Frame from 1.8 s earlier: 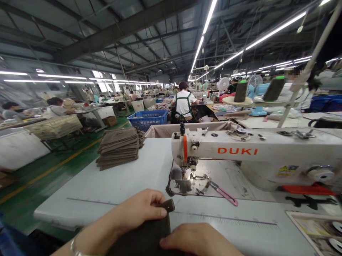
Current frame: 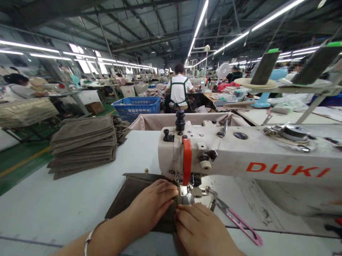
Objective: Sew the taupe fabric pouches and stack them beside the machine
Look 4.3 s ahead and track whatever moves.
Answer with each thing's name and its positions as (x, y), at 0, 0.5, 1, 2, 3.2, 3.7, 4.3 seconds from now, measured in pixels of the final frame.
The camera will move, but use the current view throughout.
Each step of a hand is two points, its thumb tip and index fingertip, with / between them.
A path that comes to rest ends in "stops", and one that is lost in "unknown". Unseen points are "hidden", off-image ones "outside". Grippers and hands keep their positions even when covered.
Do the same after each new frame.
taupe fabric pouch: (142, 199) (142, 199) (148, 192) (148, 199) (147, 185) (148, 170) (142, 180)
left hand: (171, 198)/(181, 195) (159, 224)/(180, 206) (159, 202)/(177, 192) (173, 229)/(183, 230) (172, 215)/(180, 218) (174, 191)/(179, 196) (174, 191)/(179, 195)
right hand: (178, 222)/(173, 222) (202, 199)/(198, 195) (181, 225)/(181, 231) (187, 240)/(184, 244) (189, 220)/(175, 217) (188, 217)/(177, 208) (188, 217)/(177, 207)

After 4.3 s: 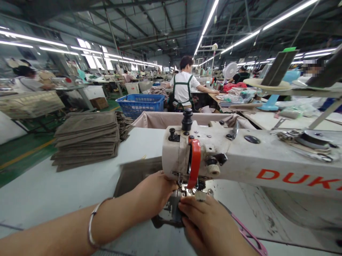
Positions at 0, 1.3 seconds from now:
taupe fabric pouch: (143, 178) (147, 240)
left hand: (176, 192)/(180, 195) outside
right hand: (189, 219)/(178, 208) outside

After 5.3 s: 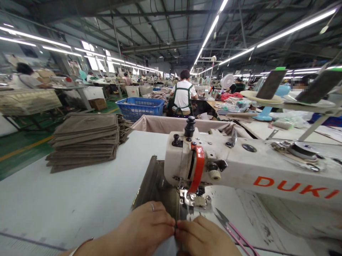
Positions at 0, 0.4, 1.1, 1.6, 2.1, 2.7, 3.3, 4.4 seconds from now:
taupe fabric pouch: (158, 192) (156, 177) (156, 170) (139, 213) (138, 227) (140, 215) (145, 189) (147, 180)
left hand: (170, 232)/(179, 239) (171, 212)/(180, 214) (170, 193)/(176, 199) (165, 232)/(169, 220) outside/(176, 238) outside/(184, 236) (171, 220)/(181, 207) (171, 202)/(175, 204)
right hand: (183, 238)/(177, 234) (188, 225)/(176, 213) (186, 216)/(177, 205) (188, 223)/(176, 216) (194, 229)/(178, 223) (192, 233)/(176, 223) (191, 225)/(176, 204) (189, 217)/(188, 219)

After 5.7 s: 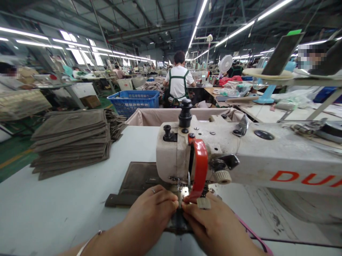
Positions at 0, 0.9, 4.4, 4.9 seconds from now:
taupe fabric pouch: (71, 122) (71, 122) (61, 117) (55, 114)
left hand: (177, 204)/(182, 209) (177, 194)/(181, 196) (77, 129)/(77, 126) (72, 117)/(70, 114)
right hand: (188, 211)/(182, 213) (190, 200)/(183, 201) unknown

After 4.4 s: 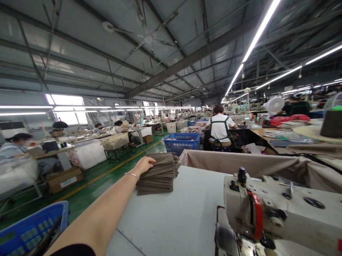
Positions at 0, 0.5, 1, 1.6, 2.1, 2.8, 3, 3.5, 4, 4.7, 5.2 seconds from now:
taupe fabric pouch: (159, 159) (161, 158) outside outside hidden hidden outside (209, 244) (209, 237) (210, 235) (213, 238)
left hand: (156, 164)/(156, 162) (158, 157)/(157, 155) (184, 240)/(186, 234) outside outside outside outside (232, 245)/(238, 243) outside outside outside

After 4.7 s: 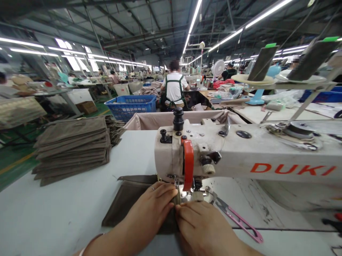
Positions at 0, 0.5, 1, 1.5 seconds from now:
taupe fabric pouch: (139, 202) (141, 204) (140, 204) (143, 195)
left hand: (169, 201)/(183, 195) (169, 236)/(180, 207) (163, 218)/(183, 207) (168, 213)/(184, 204)
right hand: (177, 225)/(175, 222) (212, 214)/(193, 214) (184, 233)/(179, 239) (182, 231)/(175, 229)

